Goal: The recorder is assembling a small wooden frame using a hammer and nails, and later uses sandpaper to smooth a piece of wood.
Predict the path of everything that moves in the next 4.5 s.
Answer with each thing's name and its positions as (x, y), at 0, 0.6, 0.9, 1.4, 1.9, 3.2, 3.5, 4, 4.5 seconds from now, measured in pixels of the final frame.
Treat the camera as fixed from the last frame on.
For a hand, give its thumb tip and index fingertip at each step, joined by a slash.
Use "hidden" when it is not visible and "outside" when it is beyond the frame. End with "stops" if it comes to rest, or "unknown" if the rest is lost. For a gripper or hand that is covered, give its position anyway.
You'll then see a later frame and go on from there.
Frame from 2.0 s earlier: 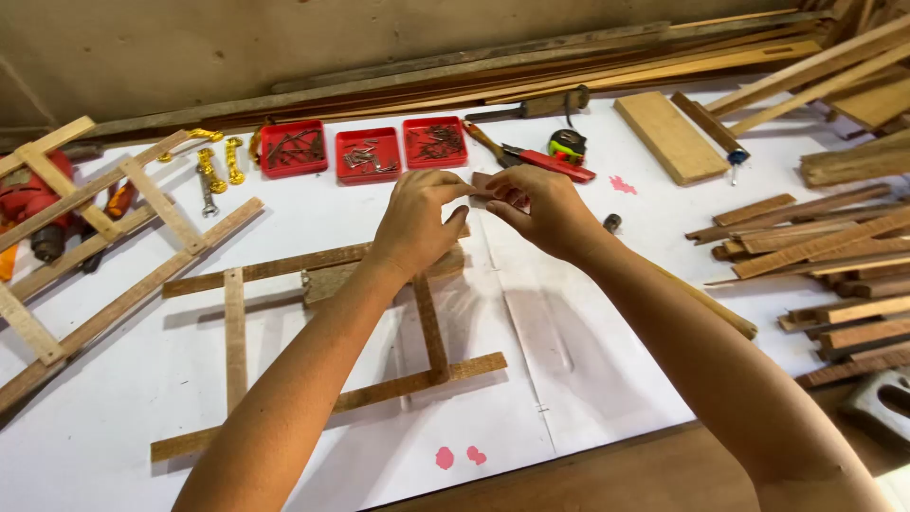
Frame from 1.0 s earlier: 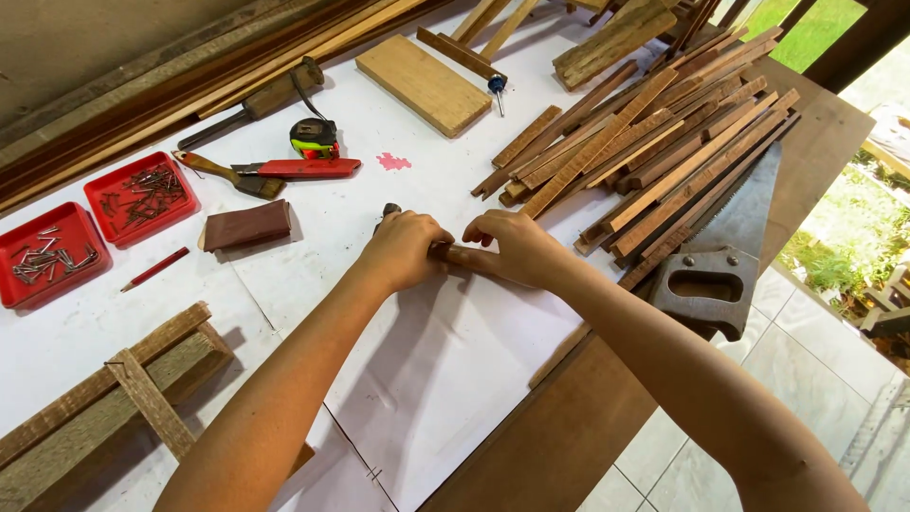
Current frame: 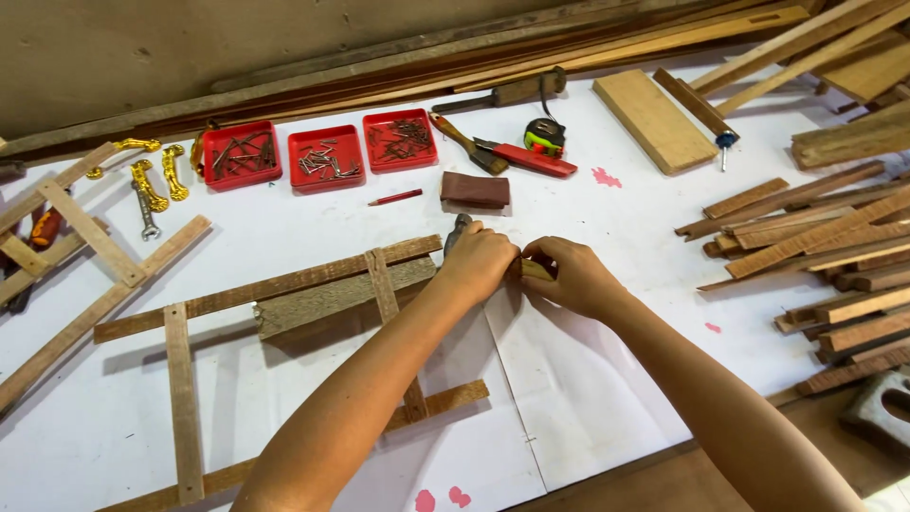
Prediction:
claw hammer with wooden handle: (532, 267) (495, 248) (485, 216) (392, 238) (381, 232) (380, 214) (376, 228) (367, 234) (354, 228)
left hand: (502, 261)/(506, 266) (434, 237)/(434, 228) (380, 236)/(384, 232) (347, 280)/(348, 246) (345, 265)/(347, 244) (362, 256)/(356, 251) (362, 253)/(358, 247) (367, 252)/(362, 244) (365, 252)/(363, 241)
right hand: (522, 280)/(526, 257) (498, 263)/(500, 230) (486, 228)/(493, 198) (397, 262)/(393, 228) (388, 252)/(383, 214) (385, 234)/(397, 221) (384, 246)/(394, 233) (381, 256)/(389, 236) (373, 247)/(390, 233)

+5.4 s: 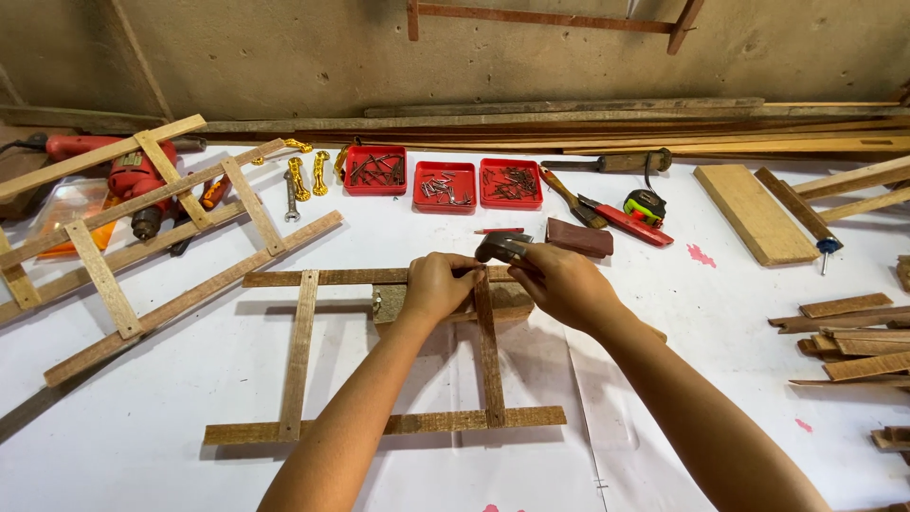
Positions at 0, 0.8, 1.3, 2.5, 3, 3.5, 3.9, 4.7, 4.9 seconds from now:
claw hammer with wooden handle: (515, 253) (524, 249) (522, 240) (513, 249) (518, 249) (521, 244) (511, 231) (530, 212) (513, 247)
left hand: (482, 272)/(477, 264) (488, 268)/(479, 266) (487, 270)/(477, 267) (490, 269)/(478, 268) (487, 268)/(477, 266) (478, 272)/(473, 266) (466, 257)/(459, 261) (469, 259)/(470, 260) (469, 260)/(467, 263)
right hand: (512, 273)/(519, 259) (521, 272)/(527, 264) (520, 262)/(527, 256) (514, 267)/(527, 262) (516, 268)/(524, 261) (515, 278)/(520, 251) (507, 258)/(509, 243) (525, 233)/(526, 230) (507, 262)/(513, 255)

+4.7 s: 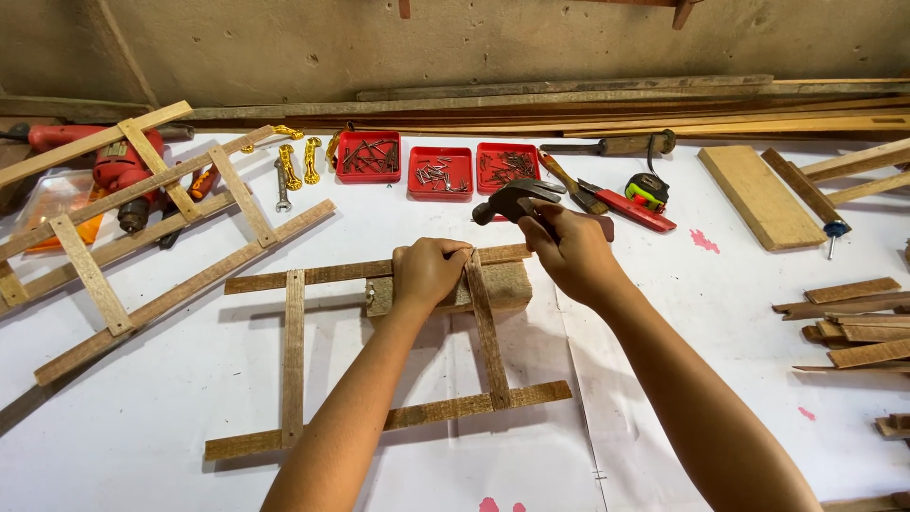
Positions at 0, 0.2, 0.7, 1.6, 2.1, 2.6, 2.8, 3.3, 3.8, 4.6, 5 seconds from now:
claw hammer with wooden handle: (529, 203) (512, 240) (532, 208) (518, 235) (528, 223) (511, 247) (521, 233) (510, 243) (526, 225) (524, 223) (508, 246)
right hand: (524, 226)/(525, 222) (505, 256)/(512, 248) (527, 231)/(531, 224) (514, 256)/(524, 252) (524, 246)/(528, 235) (506, 266)/(514, 249) (518, 254)/(526, 230) (507, 263)/(517, 246) (521, 251)/(531, 223) (518, 249)/(528, 223) (503, 266)/(517, 254)

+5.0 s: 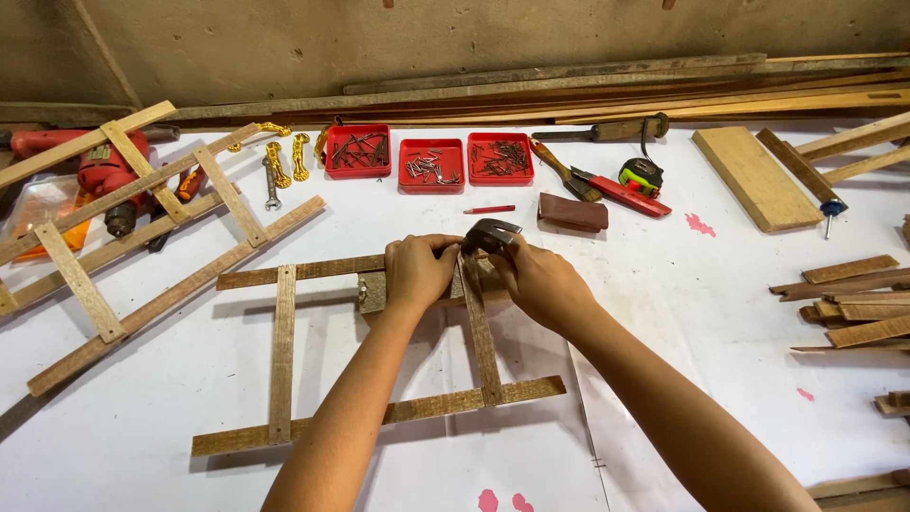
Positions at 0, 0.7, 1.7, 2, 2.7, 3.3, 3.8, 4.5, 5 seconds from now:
claw hammer with wooden handle: (499, 240) (495, 245) (492, 246) (512, 267) (713, 272) (731, 288) (723, 288) (700, 299) (700, 299)
small wooden slat frame: (380, 334) (382, 337) (382, 335) (374, 315) (374, 315) (374, 315) (374, 315) (394, 329) (388, 322)
left hand: (457, 247)/(462, 246) (455, 250)/(449, 226) (457, 250)/(454, 248) (468, 262)/(472, 224) (651, 252)/(662, 247) (641, 246)/(655, 246) (618, 261)/(644, 249) (429, 261)/(427, 248) (419, 251)/(418, 237)
right hand: (495, 261)/(509, 248) (492, 264)/(506, 248) (490, 262)/(504, 250) (500, 269)/(507, 246) (670, 261)/(678, 248) (668, 262)/(679, 249) (655, 261)/(663, 233) (467, 257)/(468, 238) (456, 241)/(457, 234)

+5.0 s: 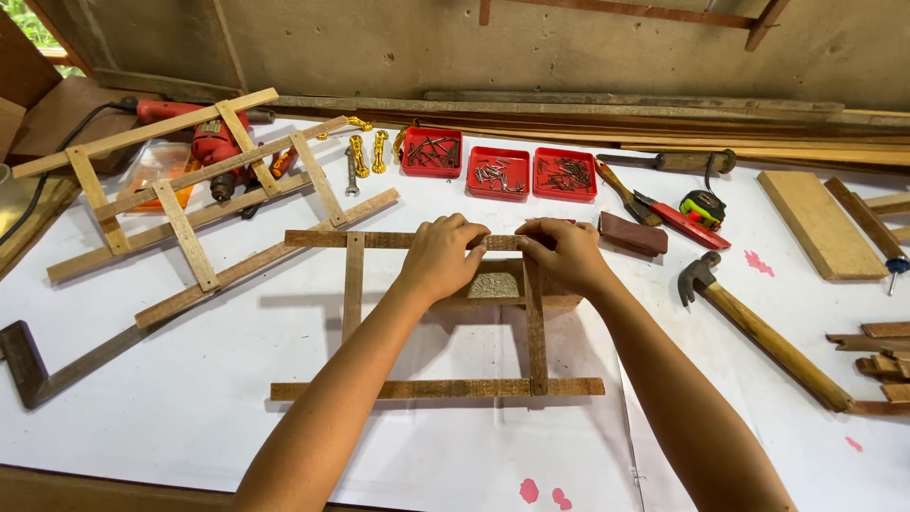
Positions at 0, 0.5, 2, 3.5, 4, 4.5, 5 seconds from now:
small wooden slat frame: (442, 313) (434, 310) (278, 271) (222, 206) (221, 207) (217, 208) (210, 207)
left hand: (483, 249)/(483, 235) (518, 240)/(503, 236) (164, 249)/(139, 247) (96, 192)/(83, 191) (93, 203)/(82, 195) (88, 200)/(76, 194) (87, 206)/(67, 199)
right hand: (519, 243)/(519, 237) (573, 210)/(593, 209) (346, 192)/(342, 200) (255, 137)/(254, 129) stops

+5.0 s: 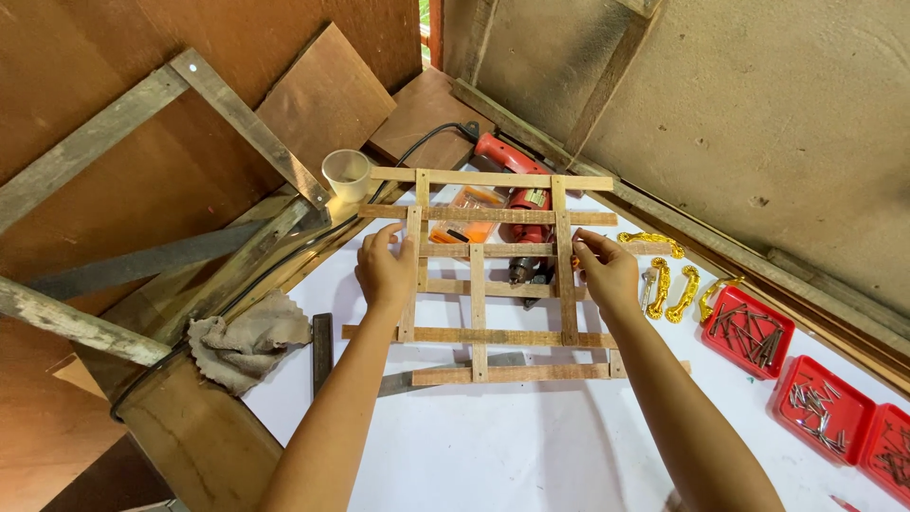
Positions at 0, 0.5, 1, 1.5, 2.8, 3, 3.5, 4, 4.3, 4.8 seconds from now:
left hand: (410, 242)/(400, 229) (482, 299)/(482, 294) (652, 452)/(655, 447) outside outside outside outside outside outside outside
right hand: (576, 244)/(575, 235) (616, 305)/(612, 306) (747, 489)/(736, 480) outside outside unknown

